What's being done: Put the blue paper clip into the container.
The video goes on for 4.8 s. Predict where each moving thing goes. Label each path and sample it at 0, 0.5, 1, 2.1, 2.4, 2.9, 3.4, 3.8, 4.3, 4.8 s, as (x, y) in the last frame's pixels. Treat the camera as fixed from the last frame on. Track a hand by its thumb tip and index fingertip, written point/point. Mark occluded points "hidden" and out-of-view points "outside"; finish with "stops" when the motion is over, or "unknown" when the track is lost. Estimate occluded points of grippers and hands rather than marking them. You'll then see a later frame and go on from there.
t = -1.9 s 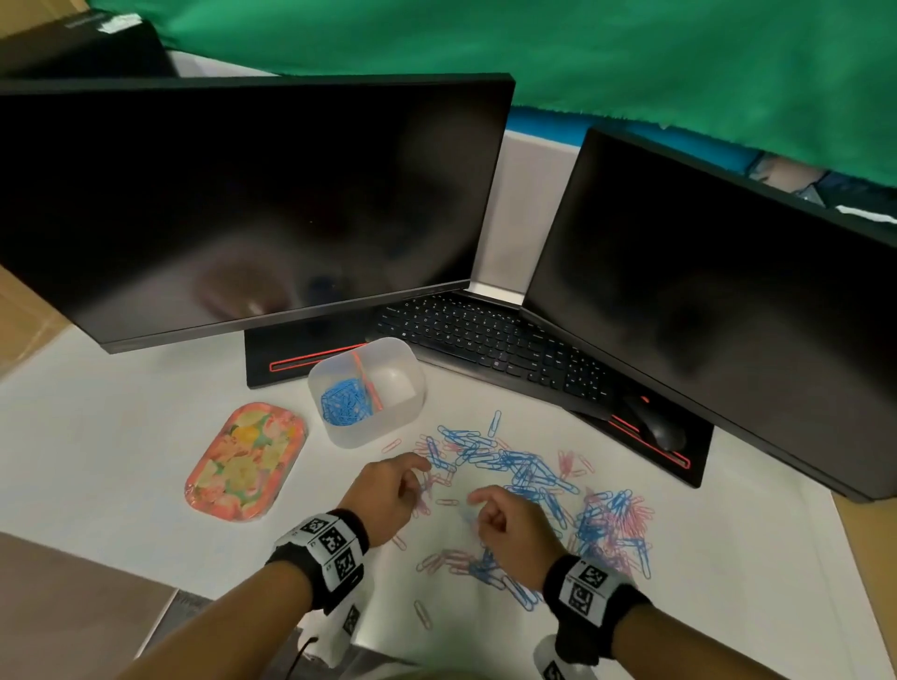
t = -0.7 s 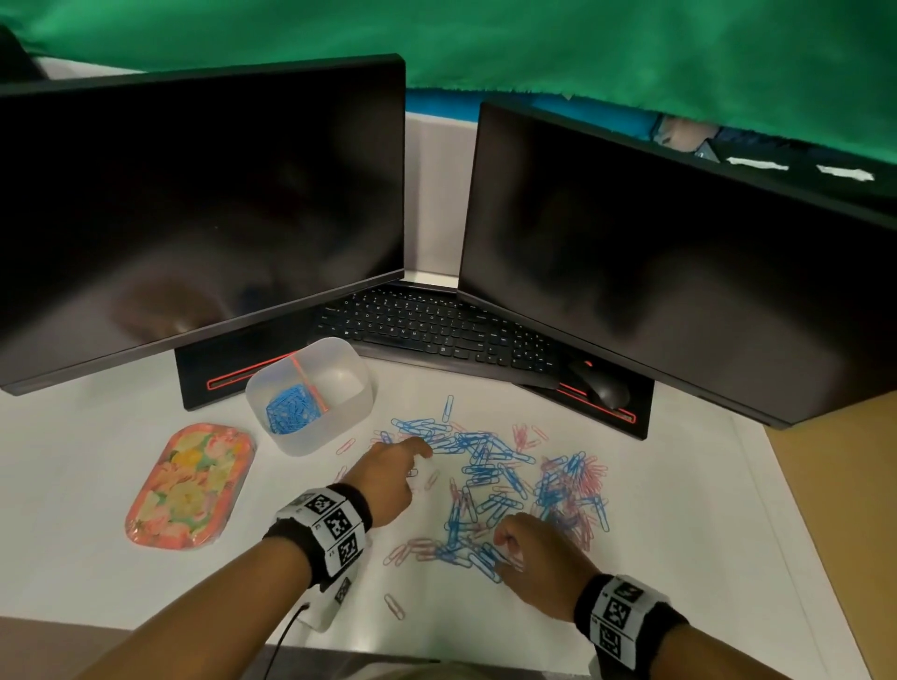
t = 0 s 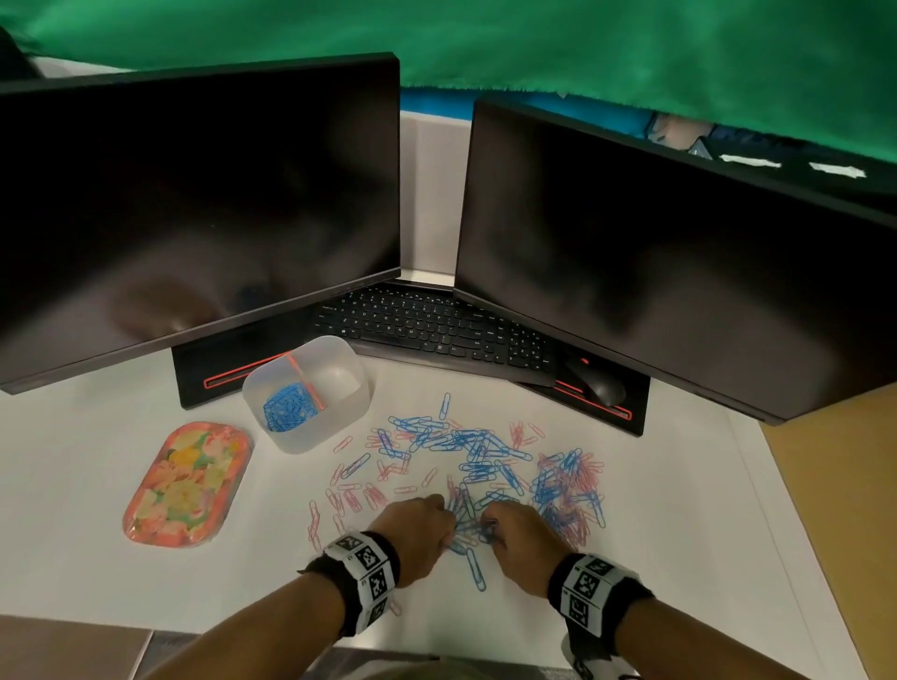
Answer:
left hand: (446, 533)/(447, 535) (407, 492)/(419, 481) (349, 436)/(363, 428) (251, 384)/(261, 375) (356, 435)/(365, 433) (431, 510)/(423, 508) (402, 482)/(415, 481) (354, 437)/(359, 444) (344, 429)/(352, 449) (346, 464)/(351, 464)
right hand: (496, 531)/(484, 526) (494, 532)/(488, 534) (442, 460)/(441, 462) (302, 376)/(288, 371) (409, 424)/(392, 421) (470, 564)/(475, 562) (473, 539)/(457, 542) (502, 485)/(498, 499) (511, 475)/(504, 468) (512, 470)/(514, 477)

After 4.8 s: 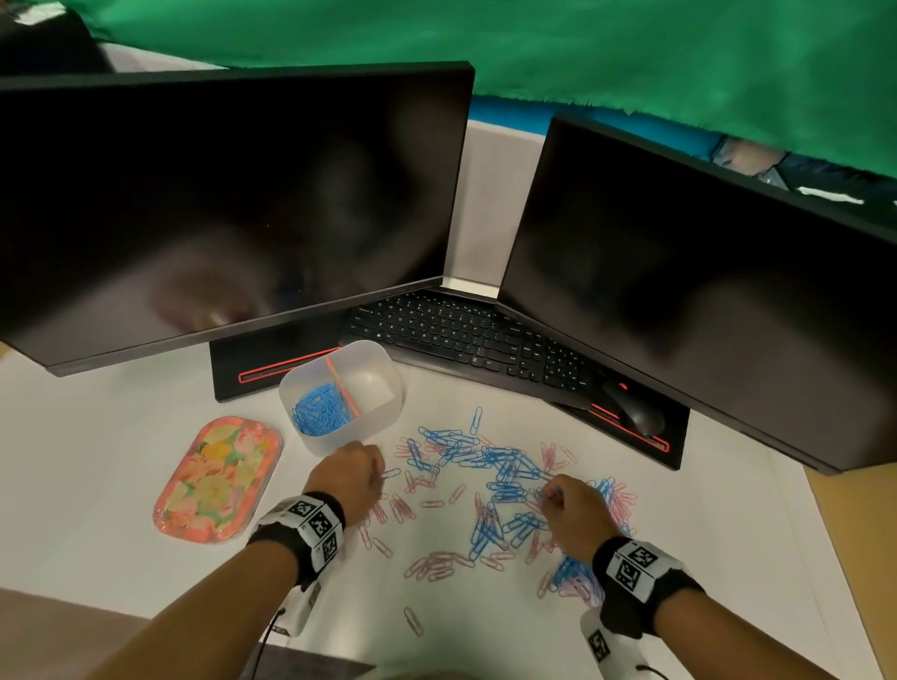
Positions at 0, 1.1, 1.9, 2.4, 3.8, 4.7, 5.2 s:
bunch of blue paper clips: hidden (473, 476) (387, 408) hidden hidden hidden hidden
bunch of blue paper clips: hidden (347, 450) (317, 407) hidden hidden hidden hidden
bunch of blue paper clips: hidden hidden hidden hidden (429, 431) (446, 438) (347, 403)
left hand: (375, 473)/(380, 473) (387, 455)/(391, 453) (315, 388)/(330, 383) (287, 367)/(291, 366) (395, 471)/(413, 474) (383, 439)/(382, 429) (304, 397)/(315, 391)
right hand: (543, 495)/(545, 503) (459, 460)/(452, 462) (366, 404)/(360, 391) (334, 378)/(323, 370) (432, 433)/(429, 424) (435, 422)/(428, 418) (343, 387)/(338, 385)

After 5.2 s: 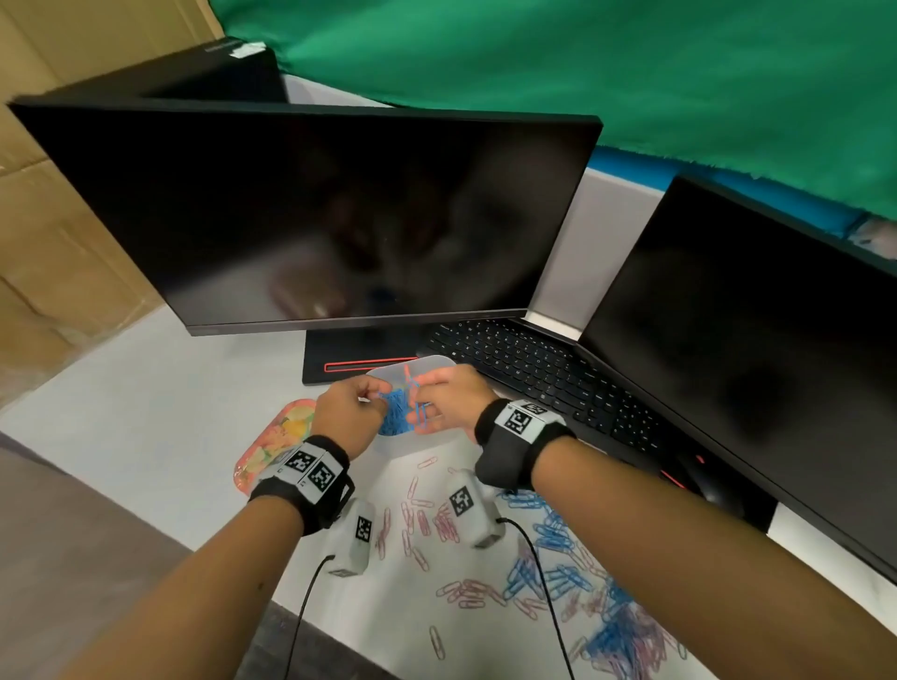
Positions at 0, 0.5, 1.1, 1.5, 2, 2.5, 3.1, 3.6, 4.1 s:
bunch of blue paper clips: hidden hidden hidden hidden hidden (508, 472) (389, 399) hidden hidden
bunch of blue paper clips: hidden hidden hidden hidden hidden (557, 491) (452, 419) hidden hidden
left hand: (381, 397)/(392, 393) (387, 415)/(400, 414) (498, 481)/(514, 462) (495, 479)/(499, 471) (500, 485)/(496, 472) (500, 477)/(501, 469) (391, 403)/(384, 404) (362, 418)/(370, 414) (476, 488)/(487, 487)
right hand: (418, 395)/(415, 392) (436, 382)/(427, 373) (553, 492)/(541, 483) (545, 500)/(540, 502) (561, 496)/(553, 488) (558, 476)/(552, 471) (450, 405)/(447, 398) (418, 377)/(408, 378) (594, 486)/(581, 485)

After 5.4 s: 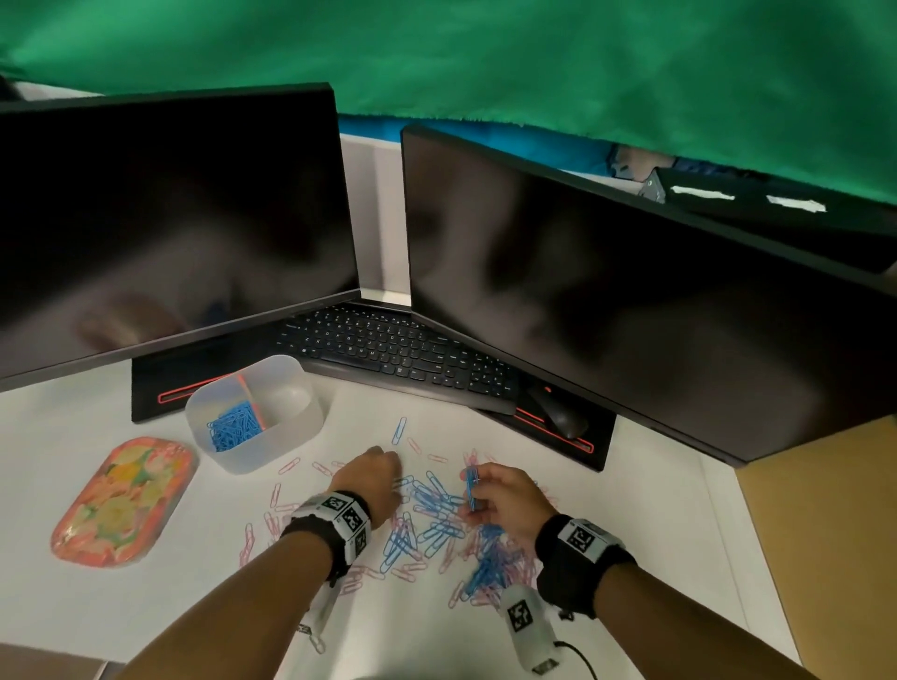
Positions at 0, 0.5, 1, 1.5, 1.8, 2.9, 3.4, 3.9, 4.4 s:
bunch of blue paper clips: (469, 488) (449, 479) (428, 469) (406, 460) (379, 445) hidden hidden hidden hidden
bunch of blue paper clips: hidden hidden (392, 483) (361, 452) (342, 442) hidden hidden hidden hidden
left hand: (396, 486)/(393, 474) (386, 479)/(390, 479) (380, 481)/(391, 465) (352, 463)/(365, 462) (332, 454)/(343, 453) (141, 443)/(155, 425) (270, 481)/(278, 483) (380, 531)/(398, 531) (406, 551)/(408, 547)
right hand: (474, 490)/(460, 480) (429, 486)/(447, 472) (415, 475)/(424, 478) (405, 439)/(403, 447) (377, 426)/(374, 431) (220, 388)/(204, 386) (382, 426)/(369, 426) (462, 527)/(455, 537) (493, 593)/(494, 598)

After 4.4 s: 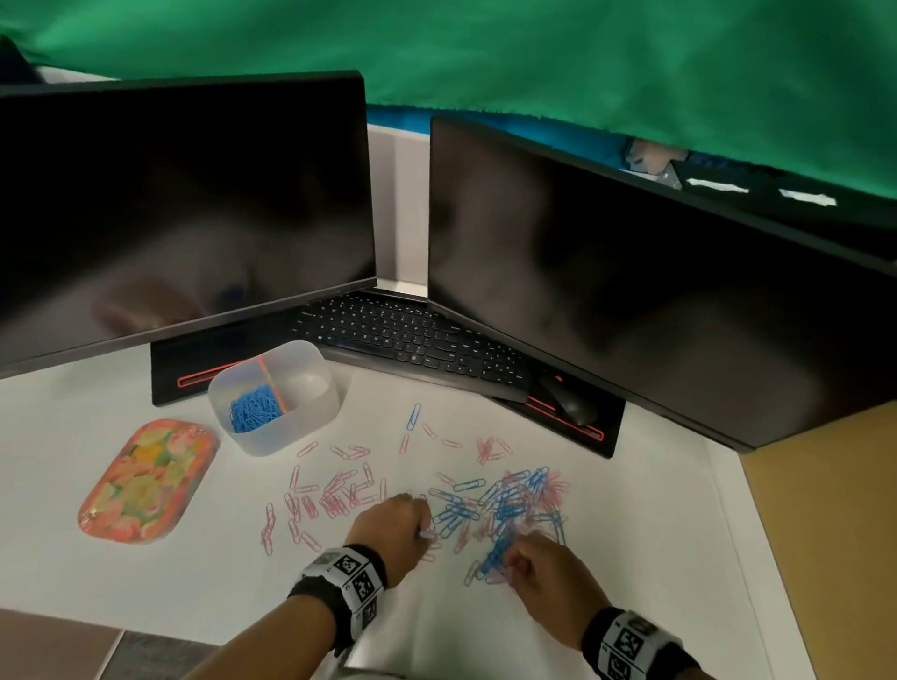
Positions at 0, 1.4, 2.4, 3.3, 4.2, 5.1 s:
bunch of blue paper clips: hidden hidden (352, 480) hidden (273, 438) hidden
bunch of blue paper clips: hidden hidden (431, 424) (416, 426) (343, 390) hidden
left hand: (424, 531)/(426, 528) (390, 507)/(383, 515) (350, 480)/(372, 467) (385, 498)/(383, 500) (278, 431)/(290, 417) (233, 353)/(234, 351)
right hand: (509, 571)/(510, 576) (430, 506)/(428, 495) (438, 422)/(424, 410) (430, 425)/(415, 421) (325, 374)/(321, 375) (247, 365)/(237, 355)

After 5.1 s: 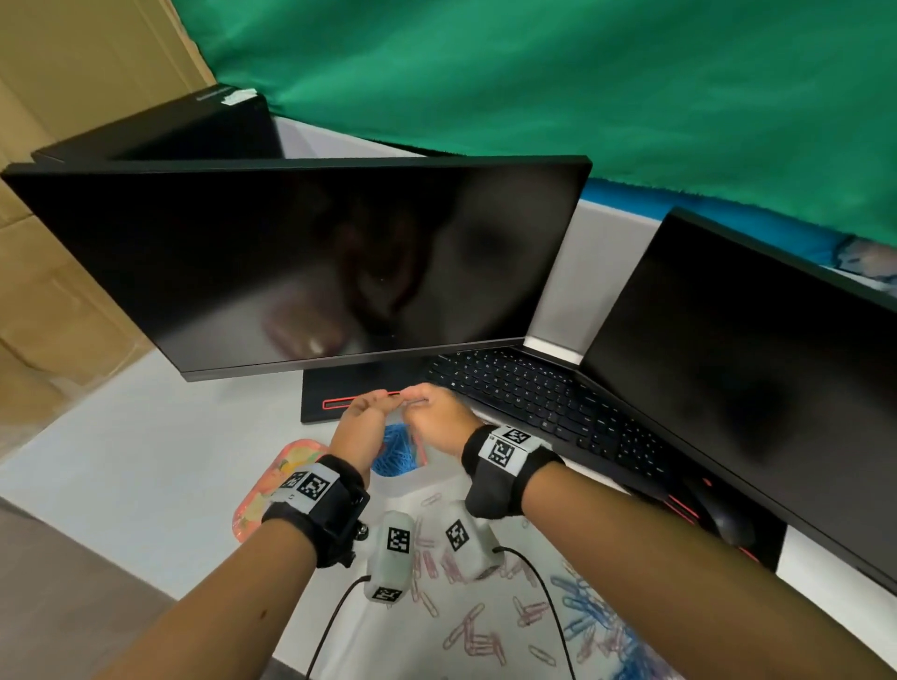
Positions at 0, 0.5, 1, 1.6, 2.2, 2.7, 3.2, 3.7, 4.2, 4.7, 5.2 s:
bunch of blue paper clips: hidden hidden hidden hidden (566, 601) hidden hidden hidden (532, 568) (414, 477) hidden
left hand: (396, 399)/(394, 395) (548, 516)/(558, 512) outside/(626, 670) (570, 594)/(588, 603) (576, 576)/(592, 587) (570, 607)/(571, 614) (539, 577)/(541, 581) (562, 599)/(558, 597) (535, 565)/(552, 565) (416, 458)/(427, 460) (374, 399)/(377, 389)
right hand: (407, 414)/(396, 399) (645, 566)/(639, 575) outside outside/(703, 667) (647, 638)/(637, 635) (663, 639)/(661, 645) (693, 643)/(684, 639) (635, 590)/(619, 583) (616, 595)/(597, 575) (503, 479)/(499, 495) (406, 424)/(392, 428)

